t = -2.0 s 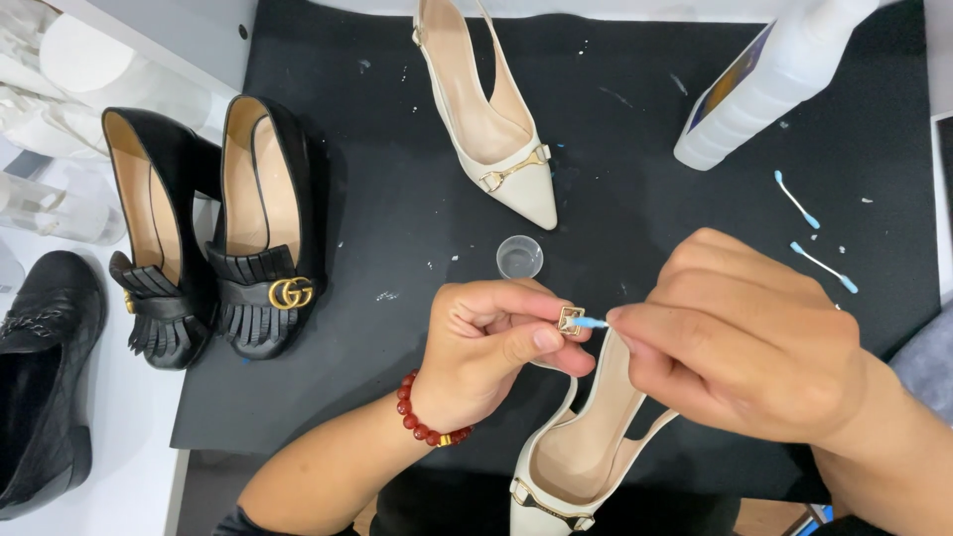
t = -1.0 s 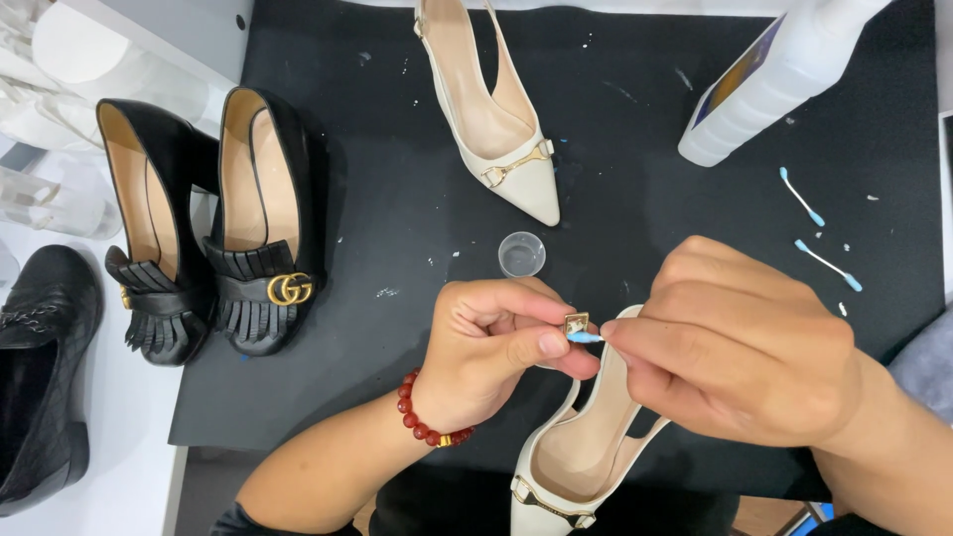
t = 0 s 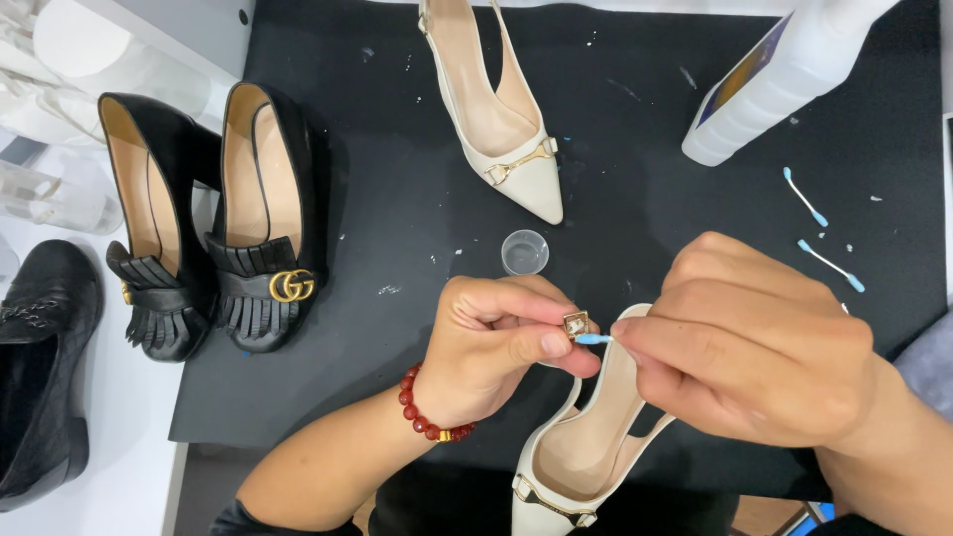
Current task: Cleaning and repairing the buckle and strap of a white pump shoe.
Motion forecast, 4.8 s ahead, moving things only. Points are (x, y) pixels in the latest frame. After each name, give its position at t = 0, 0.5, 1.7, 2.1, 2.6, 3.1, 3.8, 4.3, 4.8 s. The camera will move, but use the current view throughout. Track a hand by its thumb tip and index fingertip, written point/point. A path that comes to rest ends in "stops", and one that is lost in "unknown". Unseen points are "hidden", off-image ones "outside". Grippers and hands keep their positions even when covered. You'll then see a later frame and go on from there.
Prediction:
blue-tipped cotton swab: (610, 339) (612, 333) (606, 342) (623, 330) (625, 332) (625, 324) (616, 324) stops
left hand: (554, 339)/(565, 318) (553, 335)/(563, 317) (560, 342)/(564, 319) (560, 341)/(572, 324) (560, 338)/(573, 314) (563, 344)/(580, 323) (560, 345)/(574, 324) (563, 351)/(578, 326) (566, 355)/(582, 330)
right hand: (621, 331)/(630, 314) (628, 320)/(632, 310) (620, 329)/(623, 319) (637, 307)/(642, 305) (633, 310)/(644, 300) (630, 309)/(640, 304) (629, 306)/(634, 299) (635, 304)/(644, 302) (622, 316)/(634, 308)

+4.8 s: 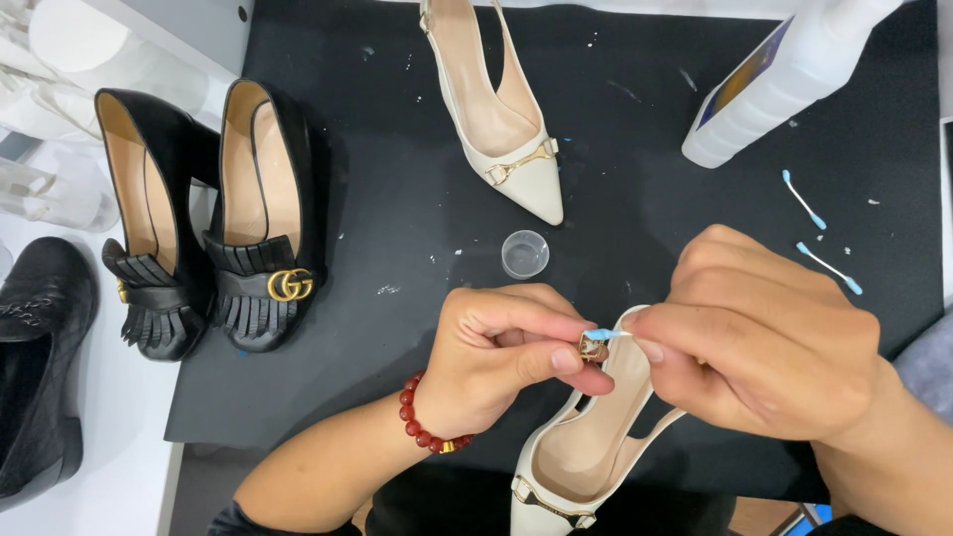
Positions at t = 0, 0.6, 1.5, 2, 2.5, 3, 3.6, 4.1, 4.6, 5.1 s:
blue-tipped cotton swab: (621, 333) (620, 339) (611, 333) (601, 334) (611, 344) (607, 324) (597, 337) (602, 331) (601, 327) (624, 294)
left hand: (568, 356)/(584, 332) (572, 361)/(581, 338) (566, 351)/(581, 330) (566, 349)/(581, 325) (566, 342)/(581, 322) (557, 336)/(572, 312) (551, 335)/(560, 317) (546, 332)/(551, 320) (546, 329)/(549, 316) (539, 311)/(556, 285)
right hand: (625, 319)/(638, 310) (633, 324)/(641, 308) (621, 320)/(630, 307) (616, 317)/(621, 303) (621, 331)/(626, 317) (626, 316)/(627, 304) (610, 333)/(610, 315) (618, 312)/(617, 302) (616, 318)/(613, 303) (640, 287)/(642, 272)

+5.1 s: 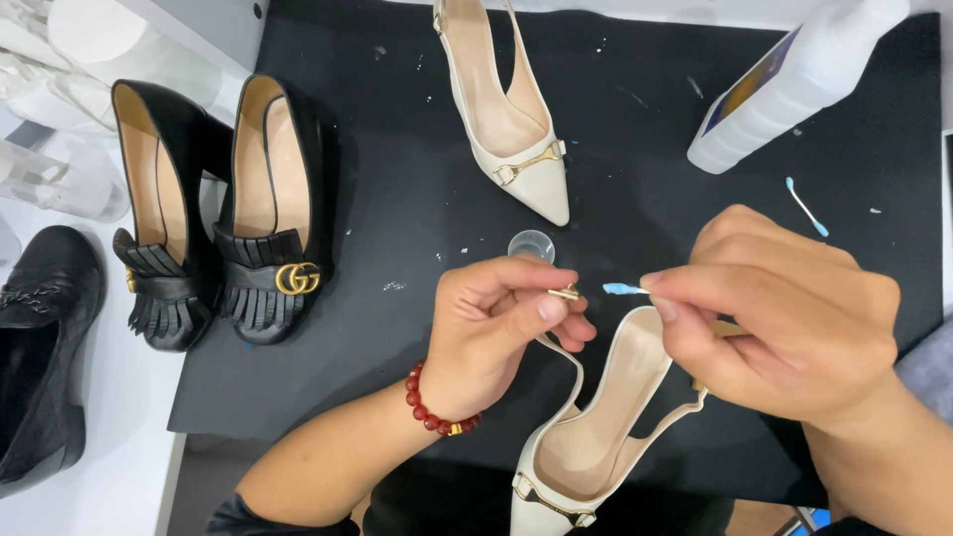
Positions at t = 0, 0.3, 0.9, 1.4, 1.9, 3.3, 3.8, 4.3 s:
white slingback pump with gold buckle: (584, 445) (578, 448) (570, 446) (570, 443) (568, 439) stops
blue-tipped cotton swab: (642, 290) (603, 293) (587, 296) (592, 301) (598, 299) (614, 303) (597, 308) (597, 301)
left hand: (551, 304)/(569, 280) (524, 283)/(547, 270) (536, 295)/(544, 295) (538, 300)/(546, 301) (535, 295)/(539, 298) (553, 308)/(570, 296) (558, 309)/(581, 296) (569, 319)/(583, 285)
right hand: (658, 284)/(661, 269) (618, 291)/(621, 273) (595, 293)/(600, 280) (610, 298)/(606, 280) (609, 287)/(611, 276) (623, 286)/(628, 276) (608, 297)/(614, 288) (607, 290)/(612, 284)

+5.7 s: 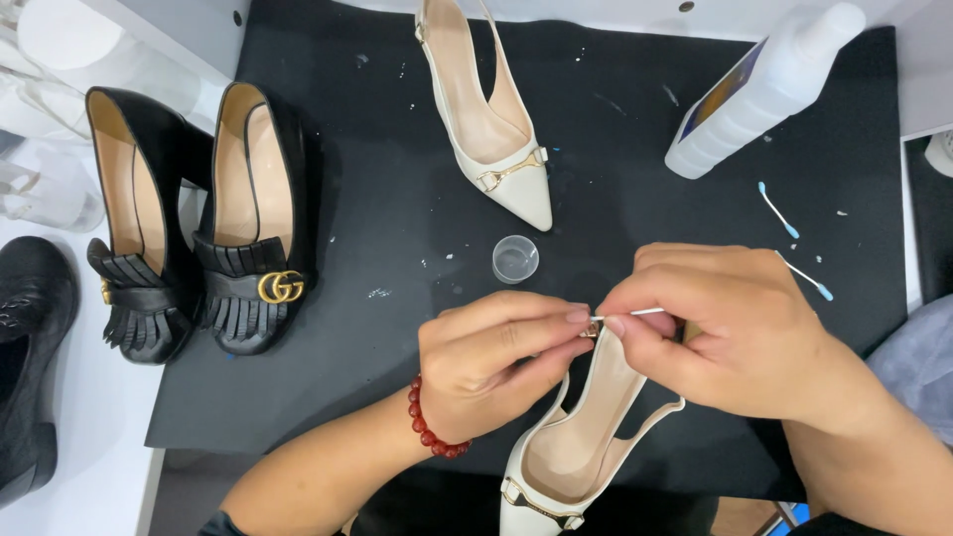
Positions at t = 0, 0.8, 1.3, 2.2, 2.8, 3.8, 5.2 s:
blue-tipped cotton swab: (625, 314) (614, 317) (618, 313) (620, 310) (583, 280) (584, 267) (623, 315)
left hand: (582, 340)/(580, 314) (578, 339)/(567, 318) (576, 342)/(574, 319) (572, 333)/(566, 309) (537, 271)/(564, 273) (529, 269)/(557, 265) (581, 321)/(562, 318)
right hand: (619, 319)/(614, 314) (601, 328)/(598, 321) (621, 317)/(613, 317) (624, 319)/(618, 315) (594, 283)/(597, 272) (591, 271)/(594, 258) (627, 322)/(631, 311)

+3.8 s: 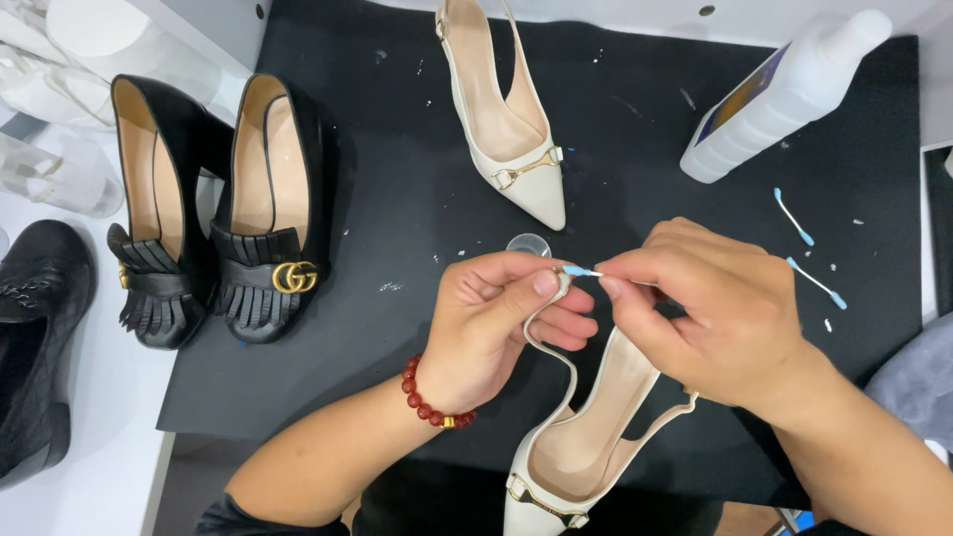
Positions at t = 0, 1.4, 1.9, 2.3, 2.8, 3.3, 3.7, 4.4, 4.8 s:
blue-tipped cotton swab: (600, 274) (638, 323) (654, 331) (627, 332) (621, 340) (622, 353) (624, 337) stops
left hand: (544, 275)/(571, 272) (595, 328)/(578, 324) (601, 345)/(593, 332) (603, 347)/(599, 328) (604, 354)/(602, 332) (603, 366)/(591, 341) (605, 364)/(586, 344) (610, 375)/(585, 360) (607, 367)/(574, 347)
right hand: (606, 278)/(610, 266) (642, 331)/(646, 319) (671, 344)/(667, 326) (638, 344)/(635, 329) (632, 351)/(630, 340) (634, 362)/(628, 350) (642, 347)/(634, 339) (636, 349)/(633, 341) (635, 352)/(637, 345)

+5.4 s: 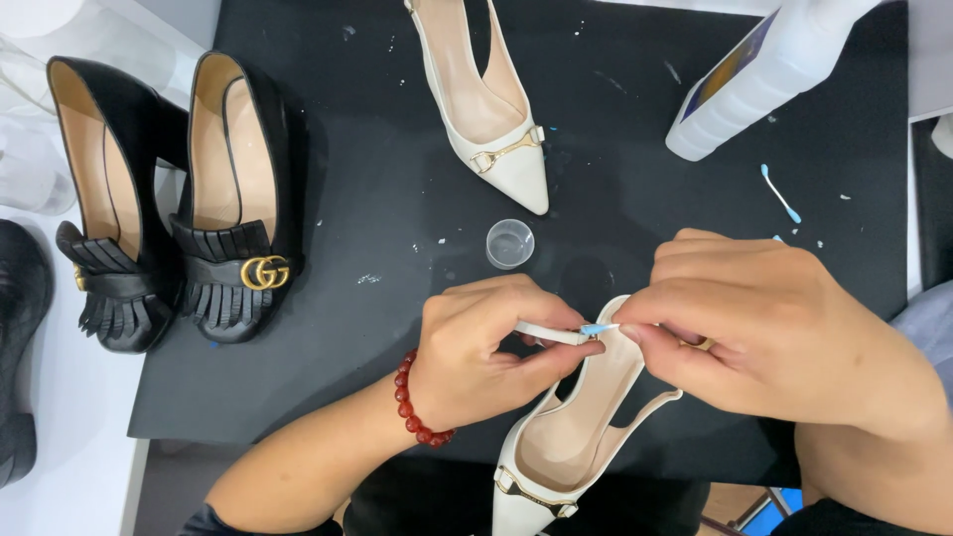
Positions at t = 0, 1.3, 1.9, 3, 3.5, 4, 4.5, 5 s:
white slingback pump with gold buckle: (566, 435) (592, 493) outside outside outside outside outside outside
blue-tipped cotton swab: (616, 326) (615, 289) hidden hidden hidden hidden hidden (526, 339)
gray cleaning cloth: (932, 329) (932, 329) (932, 329) hidden hidden outside outside (677, 530)
left hand: (594, 344)/(572, 326) (554, 320)/(543, 286) (542, 336)/(540, 315) (537, 343)/(544, 314) (553, 387)/(556, 356) (555, 381)/(556, 349) (576, 450)/(575, 409) (616, 473)/(611, 457)
right hand: (624, 339)/(623, 328) (598, 274)/(598, 263) (535, 296)/(526, 266) unknown

